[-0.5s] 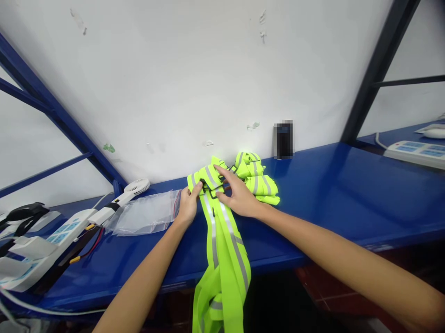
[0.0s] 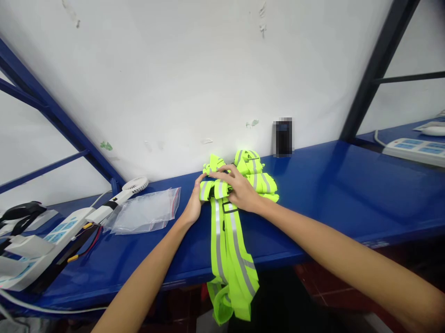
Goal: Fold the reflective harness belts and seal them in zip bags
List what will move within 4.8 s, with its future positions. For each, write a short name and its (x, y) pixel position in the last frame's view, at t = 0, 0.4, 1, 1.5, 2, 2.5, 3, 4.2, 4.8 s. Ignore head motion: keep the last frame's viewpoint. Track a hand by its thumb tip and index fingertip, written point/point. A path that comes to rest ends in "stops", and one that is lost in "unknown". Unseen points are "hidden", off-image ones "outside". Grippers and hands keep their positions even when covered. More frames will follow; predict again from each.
right hand: (228, 191)/(212, 178) (216, 180)/(222, 167) (216, 180)/(222, 165) (216, 179)/(220, 164) (218, 177)/(223, 165) (216, 180)/(220, 171) (223, 184)/(221, 167) (220, 190)/(215, 180) (221, 190)/(215, 181)

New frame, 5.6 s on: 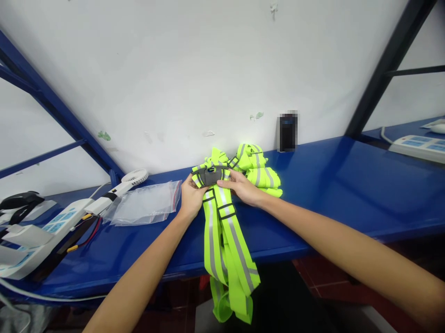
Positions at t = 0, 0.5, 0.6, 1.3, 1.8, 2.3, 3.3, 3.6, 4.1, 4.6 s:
neon yellow reflective harness belt: (224, 226) (225, 225) (225, 225) (222, 231) (223, 229) (226, 229) (230, 229) (230, 230) (232, 229) (226, 228)
left hand: (215, 183)/(207, 172) (210, 182)/(213, 178) (211, 185)/(214, 177) (197, 169)/(219, 174) (205, 175)/(202, 166) (210, 183)/(200, 171) (212, 182)/(203, 178) (212, 183)/(202, 177) (214, 181)/(203, 176) (209, 176)/(200, 173)
right hand: (216, 183)/(213, 174) (216, 180)/(215, 170) (215, 182)/(215, 172) (218, 184)/(210, 175) (224, 178)/(220, 160) (221, 177)/(219, 168) (219, 179)/(219, 183) (217, 181)/(220, 185) (217, 181)/(214, 178) (217, 182)/(214, 185)

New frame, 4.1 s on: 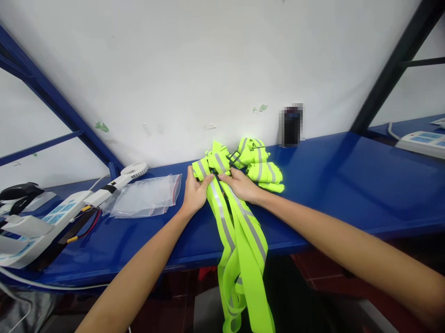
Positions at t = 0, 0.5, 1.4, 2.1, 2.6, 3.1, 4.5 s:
neon yellow reflective harness belt: (232, 224) (226, 222) (233, 219) (219, 219) (220, 219) (216, 210) (208, 204)
left hand: (215, 175)/(204, 170) (209, 170)/(200, 166) (215, 174)/(208, 161) (212, 174)/(209, 164) (212, 177)/(209, 166) (213, 176)/(205, 167) (211, 176)/(204, 167)
right hand: (218, 175)/(214, 172) (218, 176)/(214, 179) (225, 165)/(223, 166) (220, 170)/(219, 165) (220, 169)/(218, 165) (220, 173)/(219, 159) (219, 168)/(214, 162)

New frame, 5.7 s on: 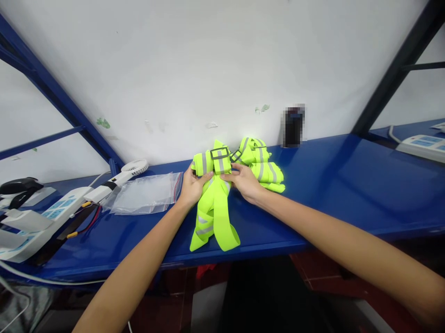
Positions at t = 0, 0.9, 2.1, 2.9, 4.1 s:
neon yellow reflective harness belt: (213, 187) (211, 190) (212, 180) (212, 180) (210, 177)
left hand: (215, 172)/(207, 163) (212, 175)/(206, 167) (219, 181)/(220, 173) (216, 182)/(216, 172) (208, 169)/(213, 169)
right hand: (220, 176)/(223, 165) (222, 162)/(215, 166) (221, 178)/(217, 158) (219, 178)/(221, 160) (218, 187)/(214, 162)

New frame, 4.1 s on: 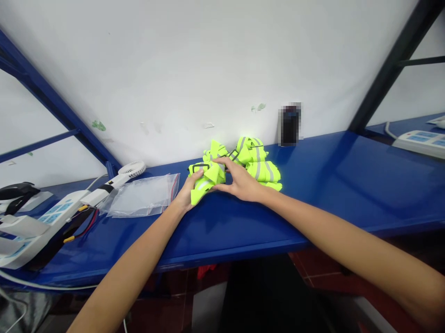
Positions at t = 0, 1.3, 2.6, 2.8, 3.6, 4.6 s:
neon yellow reflective harness belt: (207, 178) (211, 170) (211, 178) (212, 178) (217, 182) (218, 181)
left hand: (205, 169)/(210, 169) (212, 172)/(211, 167) (220, 184)/(215, 173) (220, 181)/(217, 173) (224, 188)/(214, 181) (224, 189)/(215, 181)
right hand: (214, 188)/(210, 162) (216, 177)/(216, 149) (221, 167)/(209, 160) (218, 169)/(209, 160) (218, 169)/(216, 168) (219, 166)/(218, 156)

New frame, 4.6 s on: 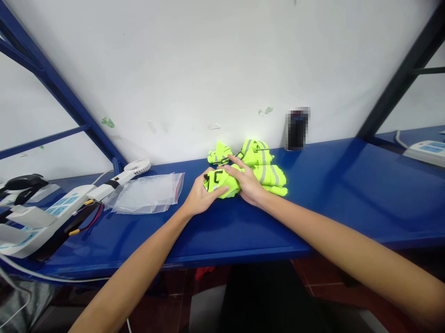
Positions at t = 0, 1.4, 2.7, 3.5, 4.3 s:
neon yellow reflective harness belt: (222, 182) (227, 177) (221, 184) (219, 188) (211, 188)
clear zip bag: (149, 192) (206, 180) (193, 183) (191, 186) (188, 185)
left hand: (229, 190)/(220, 182) (215, 198)/(219, 163) (226, 193)/(221, 174) (225, 192)/(222, 181) (223, 194)/(218, 176)
right hand: (225, 167)/(223, 157) (221, 170)/(226, 172) (215, 181)/(219, 181) (221, 183)/(216, 183) (220, 191)/(205, 184)

